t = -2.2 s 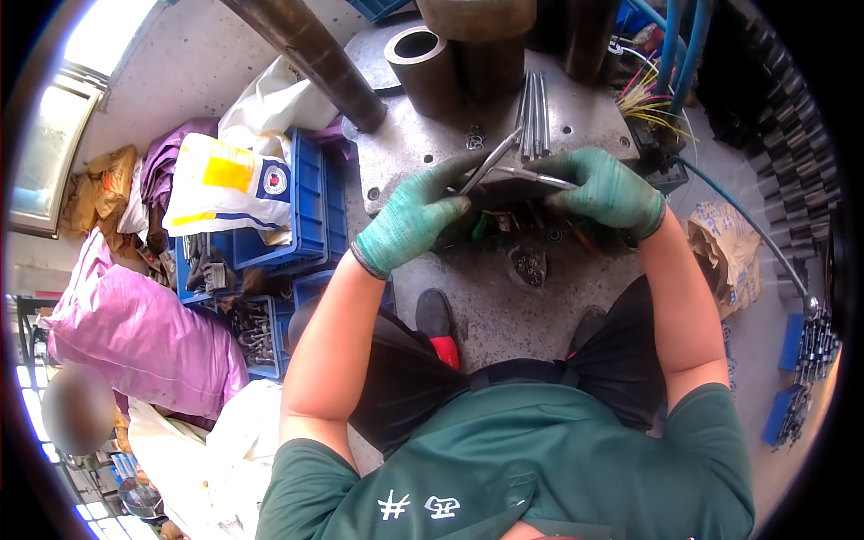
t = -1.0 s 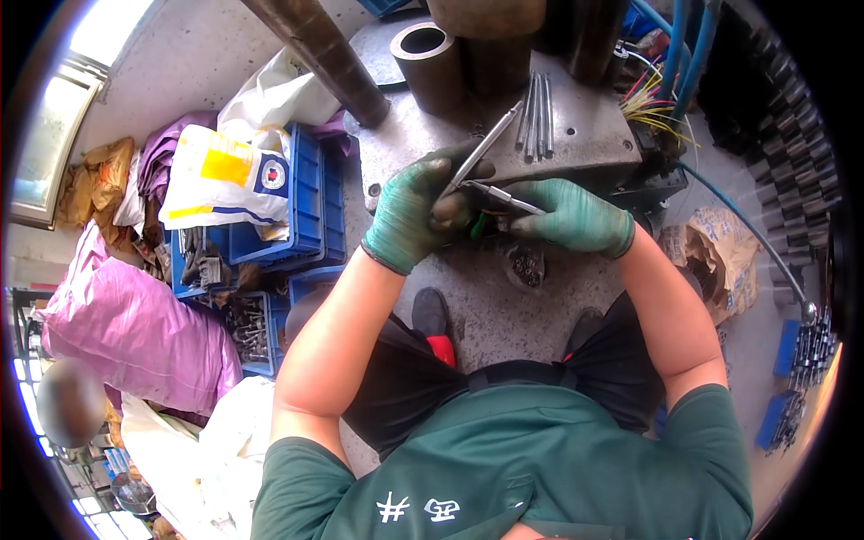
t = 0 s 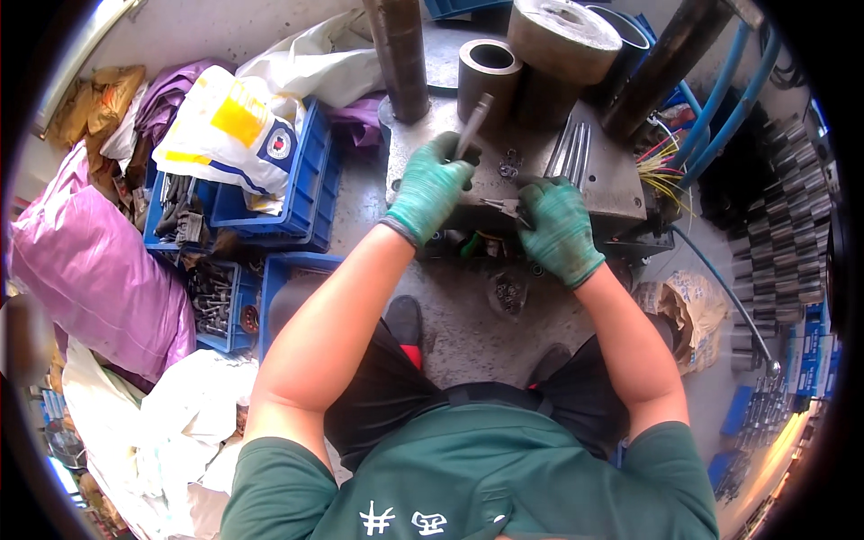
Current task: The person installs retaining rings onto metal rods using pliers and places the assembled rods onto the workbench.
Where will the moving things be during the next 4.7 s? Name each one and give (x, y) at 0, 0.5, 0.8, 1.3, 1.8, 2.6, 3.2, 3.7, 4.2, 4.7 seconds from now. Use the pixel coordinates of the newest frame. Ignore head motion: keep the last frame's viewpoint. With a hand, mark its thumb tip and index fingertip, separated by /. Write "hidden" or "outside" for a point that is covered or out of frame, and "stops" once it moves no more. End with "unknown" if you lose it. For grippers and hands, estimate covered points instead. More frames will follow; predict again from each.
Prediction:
bent-nose retaining ring pliers: (510, 209) (610, 185) (614, 192) (610, 178) (596, 178) (582, 183) (579, 184) (583, 185) (598, 187) (563, 203)
steel rod: (466, 139) (504, 155) (497, 156) (487, 139) (493, 159) (480, 136) (495, 159) (479, 141) (513, 212) (495, 168)
left hand: (471, 170)/(476, 153) (494, 167)/(495, 152) (491, 167)/(490, 149) (484, 153)/(475, 141) (488, 172)/(488, 157) (486, 152)/(481, 143) (493, 179)/(488, 163) (488, 160)/(477, 143) (498, 216)/(510, 198) (504, 196)/(503, 183)
right hand: (524, 218)/(527, 202) (579, 198)/(580, 183) (601, 188)/(593, 176) (601, 200)/(589, 181) (592, 205)/(580, 175) (583, 211)/(573, 176) (576, 218)/(569, 181) (583, 218)/(573, 182) (598, 219)/(586, 182) (582, 240)/(574, 186)

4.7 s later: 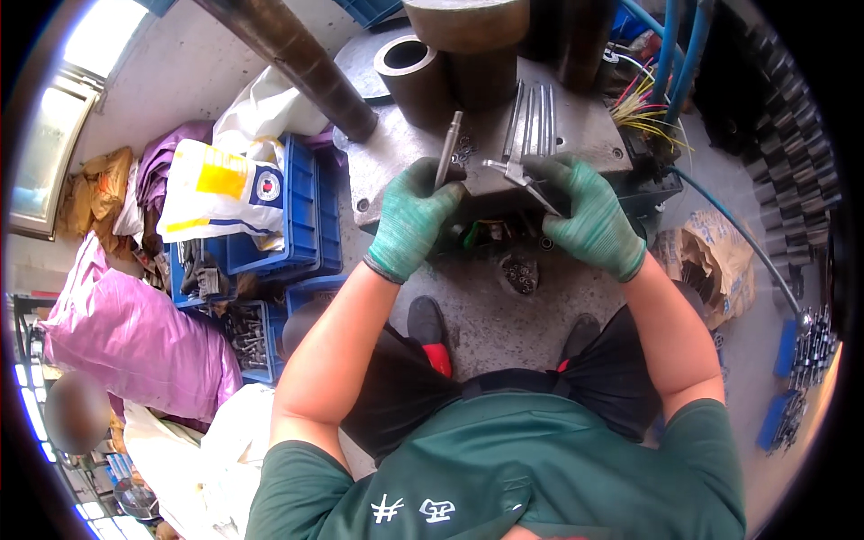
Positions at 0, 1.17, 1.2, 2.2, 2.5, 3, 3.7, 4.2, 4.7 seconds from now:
bent-nose retaining ring pliers: (521, 180) (504, 201) (504, 201) (503, 201) (545, 160) (539, 192) (523, 214) (545, 159) (553, 112)
steel rod: (444, 163) (443, 168) (443, 168) (447, 168) (456, 165) (472, 190) (470, 208) (424, 159) (372, 150)
small retaining ring: (487, 163) (461, 192) (461, 192) (459, 192) (498, 131) (496, 178) (473, 212) hidden hidden
left hand: (459, 189)/(459, 175) (452, 191)/(459, 178) (452, 191)/(459, 178) (455, 194)/(461, 181) (441, 183)/(451, 166) (457, 201)/(466, 178) (461, 202)/(481, 197) (434, 180)/(442, 168) (367, 167)/(375, 144)
right hand: (553, 213)/(529, 158) (546, 219)/(513, 175) (546, 219)/(512, 175) (545, 217)/(511, 177) (554, 191)/(538, 151) (562, 217)/(534, 179) (551, 241)/(516, 201) (540, 188)/(530, 158) (560, 134)/(560, 94)

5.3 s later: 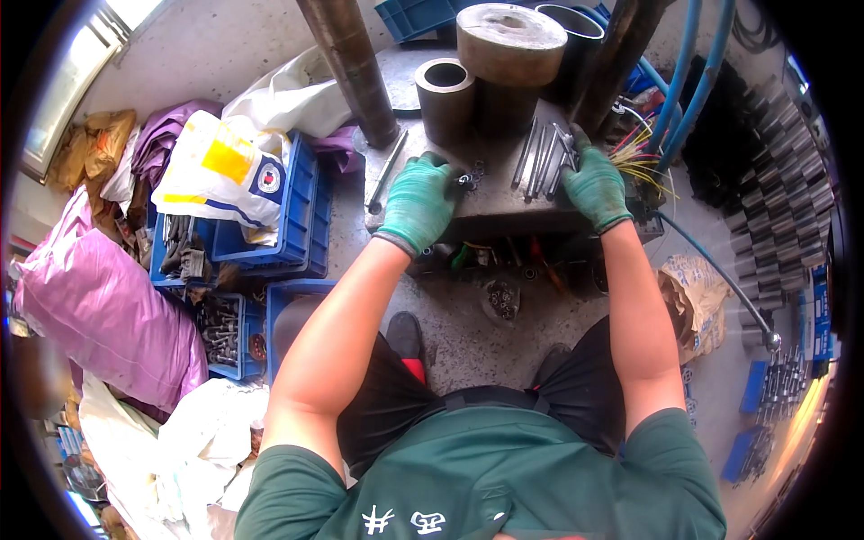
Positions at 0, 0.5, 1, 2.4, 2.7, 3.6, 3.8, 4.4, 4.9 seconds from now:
bent-nose retaining ring pliers: (568, 147) (569, 156) (597, 148) (545, 185) (501, 212) (530, 198) (529, 198) (538, 207) (515, 232)
steel rod: (575, 160) (575, 160) (575, 160) (460, 187) (461, 197) (484, 180) (483, 189) (502, 193) (491, 204)
small retaining ring: hidden hidden hidden hidden (465, 196) (493, 172) (487, 173) (500, 192) (472, 218)
left hand: (449, 187)/(458, 171) (464, 170)/(455, 161) (456, 148)/(447, 149) (459, 195)/(457, 189) (447, 192)/(451, 195) (459, 192)/(467, 181) (459, 197)/(466, 180) (464, 236)/(483, 193) (460, 207)/(485, 194)
right hand: (567, 170)/(573, 129) (566, 172)/(573, 137) (578, 168)/(587, 133) (539, 227)/(533, 179) (525, 246)/(511, 190) (544, 224)/(529, 185) (542, 226)/(528, 187) (549, 241)/(526, 204) (535, 262)/(504, 229)

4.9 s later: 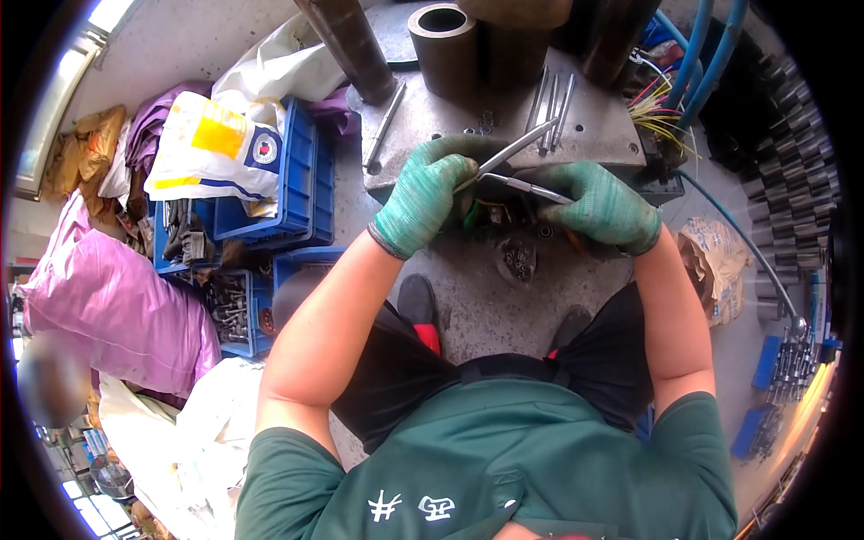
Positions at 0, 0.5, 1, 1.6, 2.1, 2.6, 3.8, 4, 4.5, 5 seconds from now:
bent-nose retaining ring pliers: (529, 189) (515, 186) (482, 176) (497, 177) (492, 178) (548, 148) (518, 147) (518, 146) (554, 132) (563, 153)
steel rod: (502, 157) (483, 140) (401, 111) (467, 122) (472, 120) (459, 113) (440, 130) (440, 128) (455, 117) (477, 147)
small retaining ring: hidden hidden hidden hidden hidden hidden (479, 127) (479, 127) (508, 98) (516, 129)
left hand: (466, 163)/(493, 148) (452, 146)/(487, 141) (411, 132)/(418, 100) (455, 135)/(460, 119) (461, 133)/(467, 114) (459, 126)/(453, 108) (470, 125)/(458, 128) (470, 125)/(458, 128) (463, 128)/(472, 110) (472, 154)/(480, 133)
right hand: (553, 222)/(516, 186) (531, 220)/(502, 174) (494, 184)/(500, 159) (514, 189)/(510, 160) (505, 193)/(508, 161) (554, 175)/(551, 146) (548, 184)/(532, 134) (549, 184)/(532, 134) (573, 165)/(553, 119) (580, 186)/(554, 142)

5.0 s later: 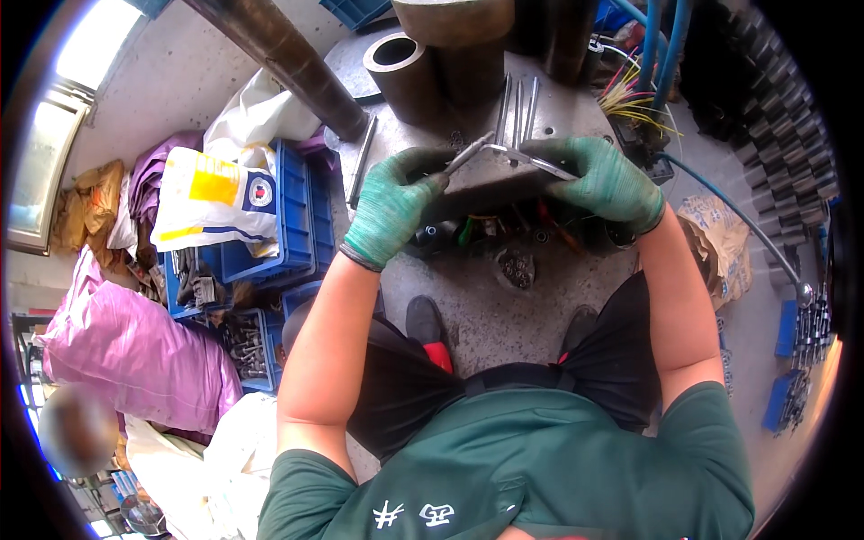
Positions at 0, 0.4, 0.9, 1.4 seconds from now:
bent-nose retaining ring pliers: (529, 161) (518, 189) (514, 195) (520, 153)
steel rod: (451, 167) (461, 189) (459, 194) (431, 158)
small retaining ring: (479, 146) (466, 186) (461, 193) hidden
left hand: (442, 177)/(447, 155) (452, 179)/(460, 176) (449, 184)/(463, 179) (430, 159)/(443, 157)
right hand: (551, 191)/(520, 151) (550, 210)/(514, 171) (549, 218)/(506, 182) (533, 206)/(504, 163)

